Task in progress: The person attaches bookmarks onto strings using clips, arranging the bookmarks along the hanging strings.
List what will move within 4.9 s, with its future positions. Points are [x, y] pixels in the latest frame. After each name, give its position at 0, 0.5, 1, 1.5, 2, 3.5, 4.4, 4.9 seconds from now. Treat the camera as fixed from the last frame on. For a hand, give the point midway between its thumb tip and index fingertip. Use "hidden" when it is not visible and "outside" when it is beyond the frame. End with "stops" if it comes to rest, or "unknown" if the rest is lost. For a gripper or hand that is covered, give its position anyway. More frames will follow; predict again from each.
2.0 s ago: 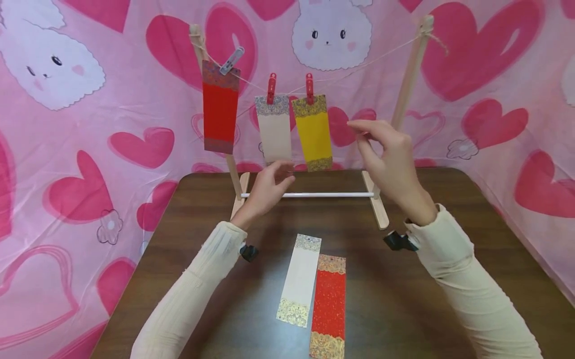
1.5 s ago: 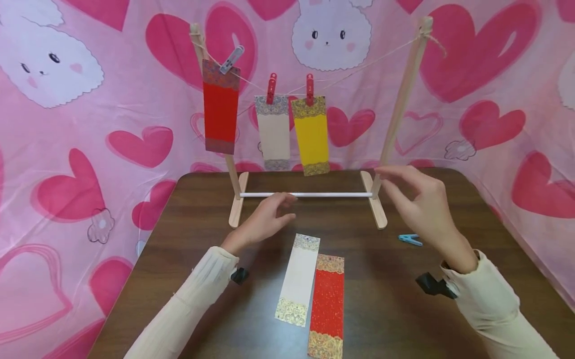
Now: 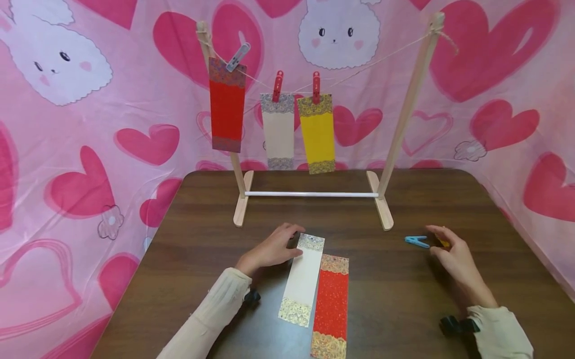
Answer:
white bookmark with glitter ends: [302, 280] [302, 281] [310, 291] [309, 288] [308, 270] [306, 241] [308, 226] [316, 211]
light blue clothespin: [417, 241] [416, 242] [416, 243] [417, 243] [421, 236] [425, 233] [433, 213] [438, 194]
left hand: [303, 243] [307, 246] [305, 254] [299, 251] [299, 234] [298, 211] [302, 197] [310, 182]
right hand: [432, 240] [427, 244] [425, 250] [425, 251] [429, 242] [437, 231] [448, 212] [454, 193]

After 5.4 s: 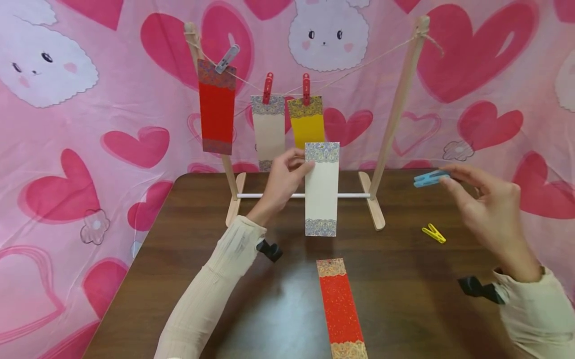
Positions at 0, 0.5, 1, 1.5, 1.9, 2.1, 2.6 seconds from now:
white bookmark with glitter ends: [322, 189] [335, 170] [351, 147] [350, 136] [354, 132] [353, 134] [349, 141]
light blue clothespin: [429, 178] [428, 159] [399, 119] [381, 68] [366, 58] [357, 66] [354, 81]
left hand: [313, 161] [327, 139] [336, 116] [336, 107] [340, 103] [340, 105] [337, 113]
right hand: [447, 176] [443, 154] [412, 109] [392, 52] [372, 37] [362, 49] [355, 64]

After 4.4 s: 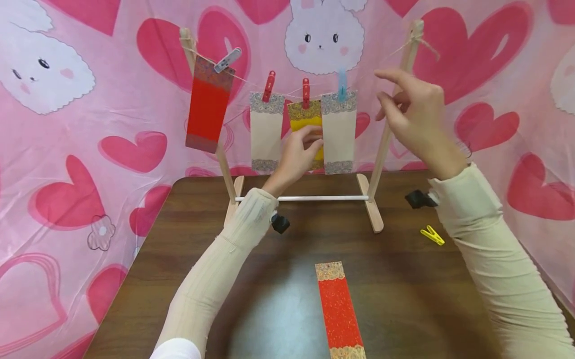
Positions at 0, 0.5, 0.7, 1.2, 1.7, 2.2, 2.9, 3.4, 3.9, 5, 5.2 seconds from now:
red bookmark with gold ends: [340, 313] [340, 313] [340, 313] [340, 313] [340, 313] [343, 313] [349, 318] [345, 305] [335, 263] [360, 187] [360, 180]
yellow clothespin: [433, 235] [433, 235] [433, 235] [433, 235] [433, 235] [433, 234] [440, 241] [442, 245] [448, 238] [459, 174] [454, 167]
left hand: [325, 133] [315, 157] [313, 171] [318, 219] [327, 259] [330, 288] [330, 280] [332, 261] [329, 234] [345, 163] [346, 155]
right hand: [379, 81] [417, 156] [428, 182] [450, 223] [439, 237] [431, 240] [442, 248] [445, 245] [453, 234] [468, 176] [465, 169]

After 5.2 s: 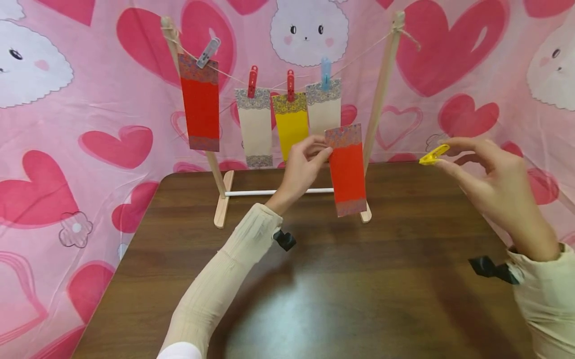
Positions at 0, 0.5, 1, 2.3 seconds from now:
red bookmark with gold ends: [347, 171] [362, 152] [379, 126] [376, 106]
yellow clothespin: [434, 155] [425, 122] [409, 82] [367, 45]
left hand: [333, 147] [341, 123] [353, 101] [354, 81]
right hand: [445, 157] [441, 124] [424, 68] [373, 21]

